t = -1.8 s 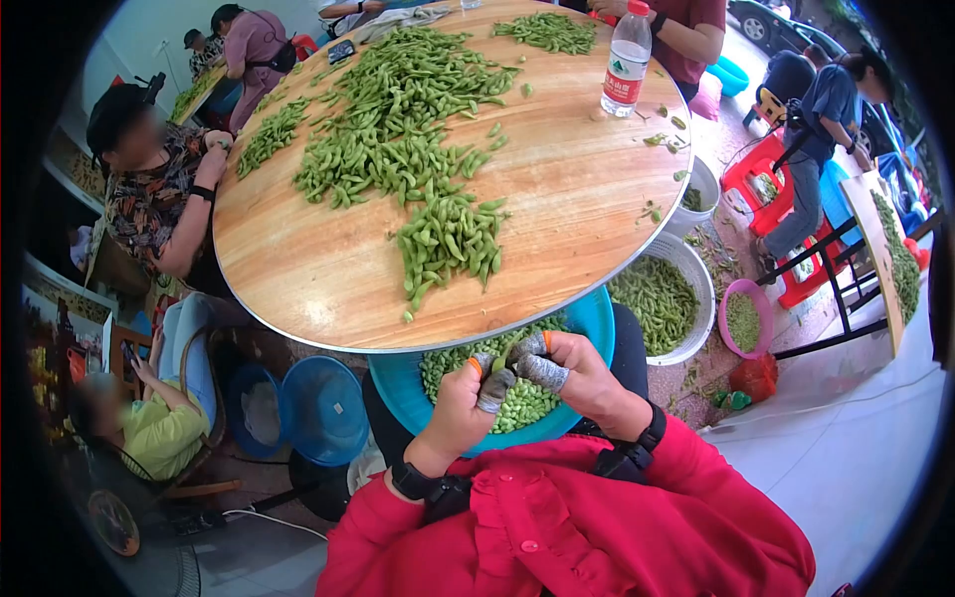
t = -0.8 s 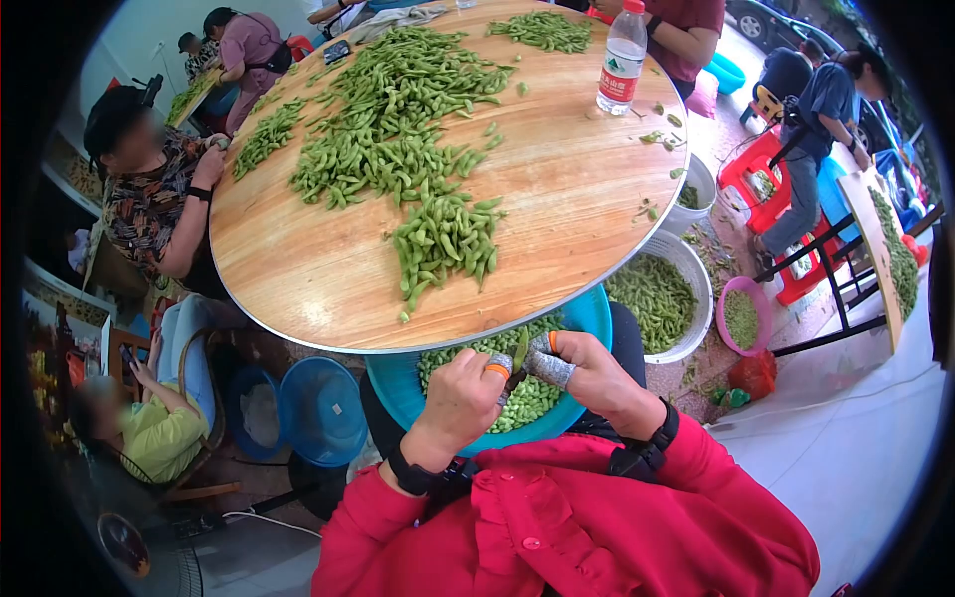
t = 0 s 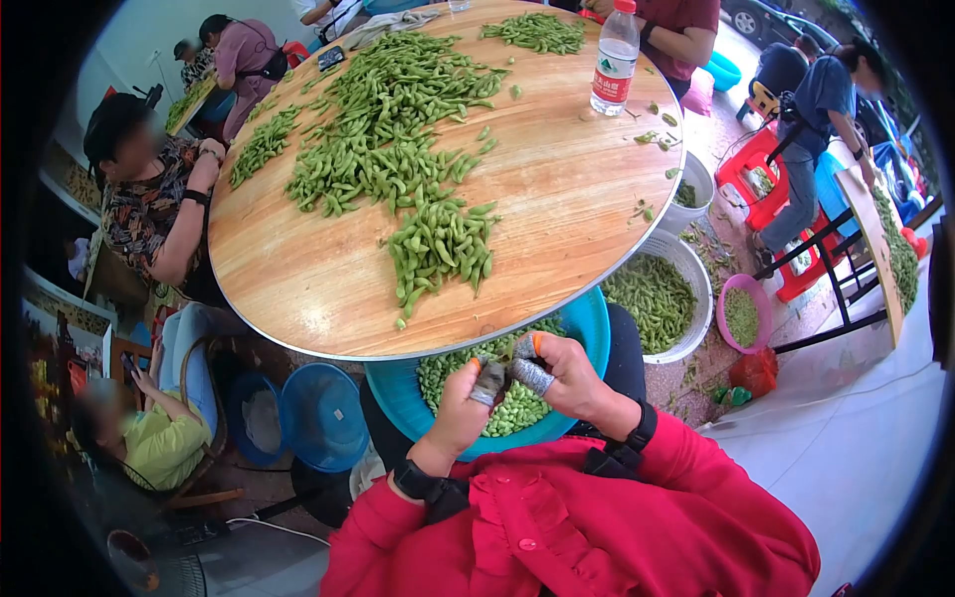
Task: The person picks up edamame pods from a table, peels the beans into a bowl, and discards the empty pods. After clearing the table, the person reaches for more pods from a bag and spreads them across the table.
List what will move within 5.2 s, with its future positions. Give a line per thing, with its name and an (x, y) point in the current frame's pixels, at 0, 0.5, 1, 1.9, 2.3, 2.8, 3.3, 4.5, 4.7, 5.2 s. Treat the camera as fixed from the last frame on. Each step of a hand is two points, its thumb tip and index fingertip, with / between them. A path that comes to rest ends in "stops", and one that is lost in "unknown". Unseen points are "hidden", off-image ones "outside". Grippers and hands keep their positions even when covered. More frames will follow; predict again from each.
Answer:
green edamame pod: (506, 367) (486, 378) (661, 308) hidden hidden hidden hidden hidden hidden hidden
green edamame pod: (403, 318) (403, 318) (402, 316) (430, 315) (472, 349) (479, 358) (485, 360) (493, 372) stops
left hand: (499, 375)/(501, 376) (488, 391)/(495, 378) (405, 330)/(391, 321) (426, 321)/(423, 320) (462, 353)/(462, 355) (465, 364)/(463, 365) (490, 368)/(474, 362) (491, 383)/(489, 391) (488, 378)/(488, 377) (488, 380)/(494, 376)
right hand: (517, 368)/(516, 361) (507, 384)/(503, 378) (653, 310)/(649, 307) (515, 341)/(508, 334) (490, 348)/(489, 360) (492, 357)/(490, 360) (500, 352)/(498, 356) (497, 372)/(503, 366) (498, 374)/(507, 369) (503, 354)/(499, 361)

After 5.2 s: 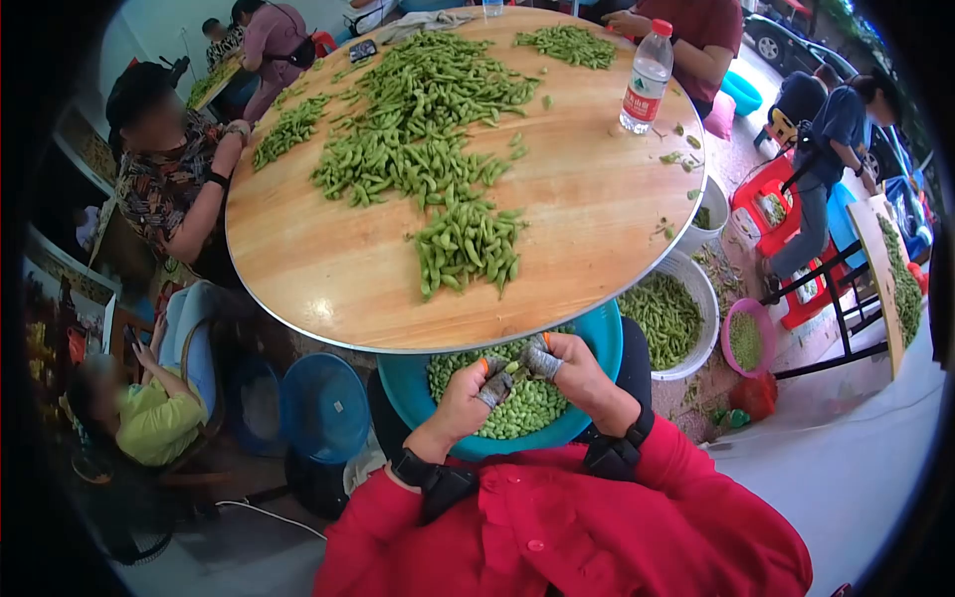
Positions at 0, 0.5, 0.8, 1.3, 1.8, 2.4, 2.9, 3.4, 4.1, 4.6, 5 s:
green edamame pod: hidden hidden hidden hidden hidden (434, 244) (522, 330) (496, 327) (525, 354) stops
left hand: (507, 381)/(513, 376) (504, 376)/(507, 357) (499, 377)/(502, 369) (455, 320)/(452, 307) (435, 246)/(423, 241) (432, 246)/(421, 238) (515, 345)/(512, 335) (480, 333)/(495, 328) (513, 369)/(513, 354) (518, 369)/(520, 353) (523, 369)/(516, 352)
right hand: (525, 356)/(520, 362) (517, 364)/(520, 366) (514, 374)/(519, 375) (699, 331)/(703, 329) (673, 334)/(676, 329) (591, 329)/(592, 324) (533, 324)/(518, 305) (516, 368)/(506, 340) (537, 355)/(523, 353) stops

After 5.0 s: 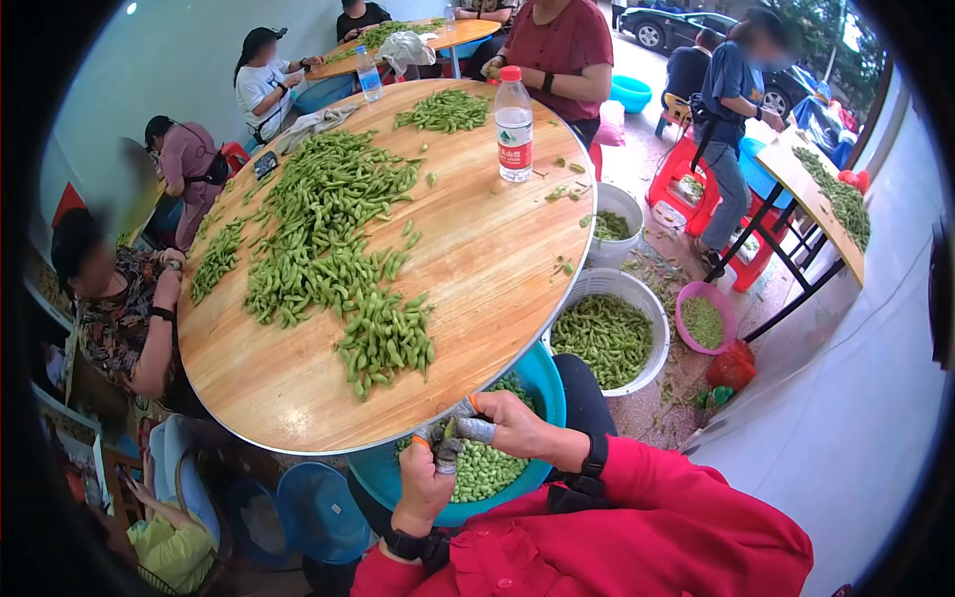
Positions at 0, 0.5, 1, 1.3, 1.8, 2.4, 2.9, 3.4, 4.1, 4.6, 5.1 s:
left hand: (456, 438)/(447, 425) (458, 441)/(449, 426) (454, 448)/(440, 434) (457, 448)/(448, 437) (437, 430)/(445, 425) (443, 438)/(443, 413) (466, 438)/(454, 422) (465, 441)/(453, 435) (467, 456)/(452, 447) (473, 457)/(456, 452) (471, 458)/(459, 451)
right hand: (457, 426)/(457, 427) (456, 431)/(449, 427) (460, 427)/(455, 427) (462, 429)/(456, 429) (464, 439)/(453, 429) (462, 437)/(455, 426) (472, 412)/(465, 416) (471, 426)/(467, 425) (472, 437)/(475, 438) (480, 438)/(484, 440) (478, 432)/(491, 432)

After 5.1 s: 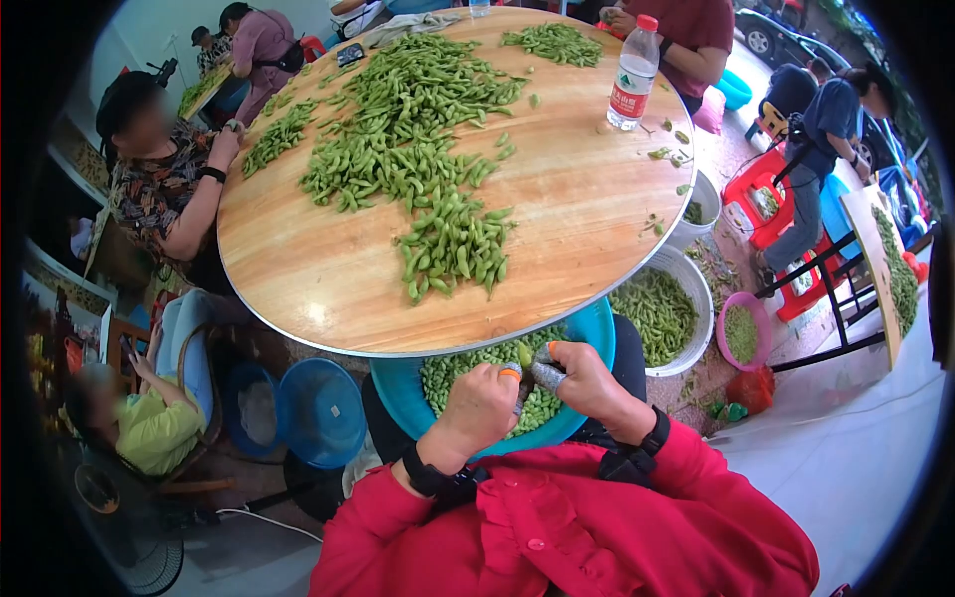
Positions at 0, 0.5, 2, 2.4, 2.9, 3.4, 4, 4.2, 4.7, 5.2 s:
green edamame pod: hidden hidden (427, 220) (455, 275) (506, 341) (507, 345) (511, 350) (509, 354) (508, 350) (498, 356)
left hand: (516, 395)/(507, 385) (502, 368)/(506, 373) (414, 232)/(415, 218) (456, 299)/(444, 284) (490, 375)/(485, 361) (495, 380)/(489, 368) (500, 381)/(497, 366) (494, 375)/(498, 366) (509, 369)/(512, 361) (491, 365)/(500, 365)
right hand: (534, 369)/(546, 372) (528, 363)/(518, 365) (638, 339)/(636, 329) (540, 336)/(531, 333) (519, 349)/(514, 360) (519, 351)/(513, 354) (521, 355)/(508, 357) (528, 359)/(510, 359) (519, 362)/(505, 360) (510, 369)/(515, 365)

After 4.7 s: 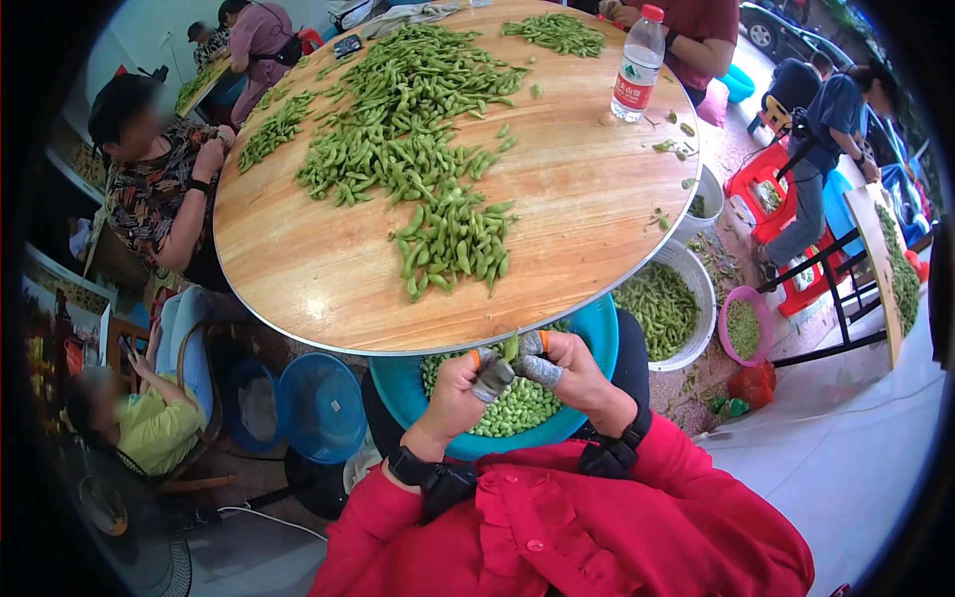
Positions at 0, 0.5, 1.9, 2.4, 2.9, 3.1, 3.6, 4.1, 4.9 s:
green edamame pod: (510, 349) (500, 355) (500, 358) (505, 371) (496, 372) (534, 353) hidden hidden hidden
green edamame pod: hidden hidden hidden hidden hidden hidden hidden (453, 270) (506, 371)
left hand: (511, 370)/(514, 360) (493, 364)/(502, 363) (492, 366)/(496, 354) (505, 375)/(506, 372) (492, 374)/(494, 361) (502, 389)/(507, 371) (457, 284)/(459, 275) (463, 275)/(454, 262) (507, 383)/(500, 381)
right hand: (521, 363)/(507, 360) (513, 368)/(517, 365) (516, 372)/(522, 369) (516, 380)/(522, 378) (524, 386)/(524, 378) (540, 363)/(539, 359) (670, 330)/(670, 316) (571, 333)/(563, 307) (520, 366)/(509, 352)

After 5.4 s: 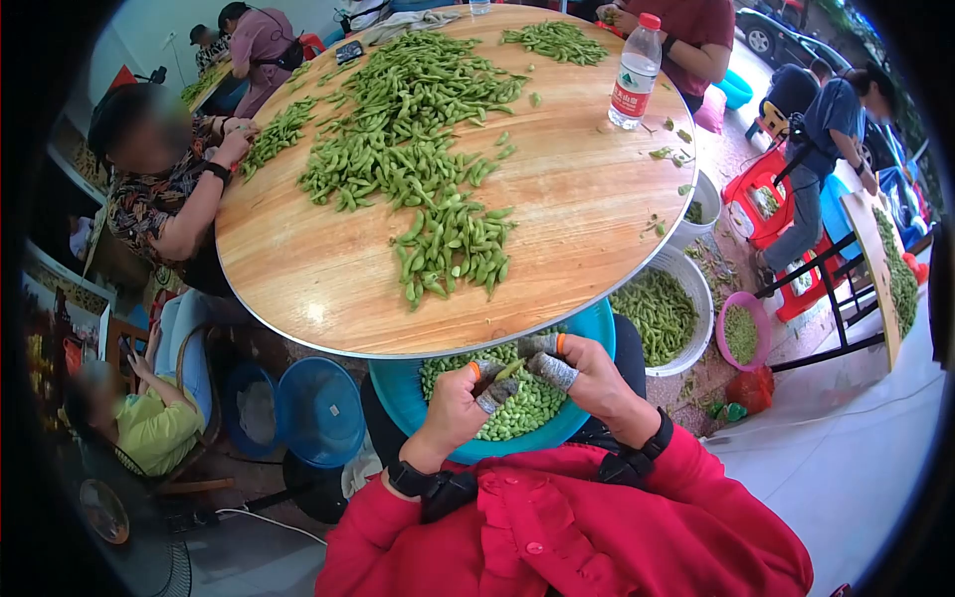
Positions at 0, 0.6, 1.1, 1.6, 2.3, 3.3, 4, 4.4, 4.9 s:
left hand: (515, 384)/(509, 375) (515, 400)/(505, 383) (517, 392)/(503, 381) (507, 396)/(499, 392) (518, 393)/(517, 388) (499, 379)/(506, 373) (513, 382)/(516, 380) (506, 379)/(510, 371) (505, 376)/(507, 370)
right hand: (534, 361)/(522, 353) (526, 368)/(520, 366) (534, 365)/(534, 380) (535, 372)/(534, 380) (533, 367)/(526, 379) (537, 398)/(532, 385) (530, 370)/(520, 371) stops

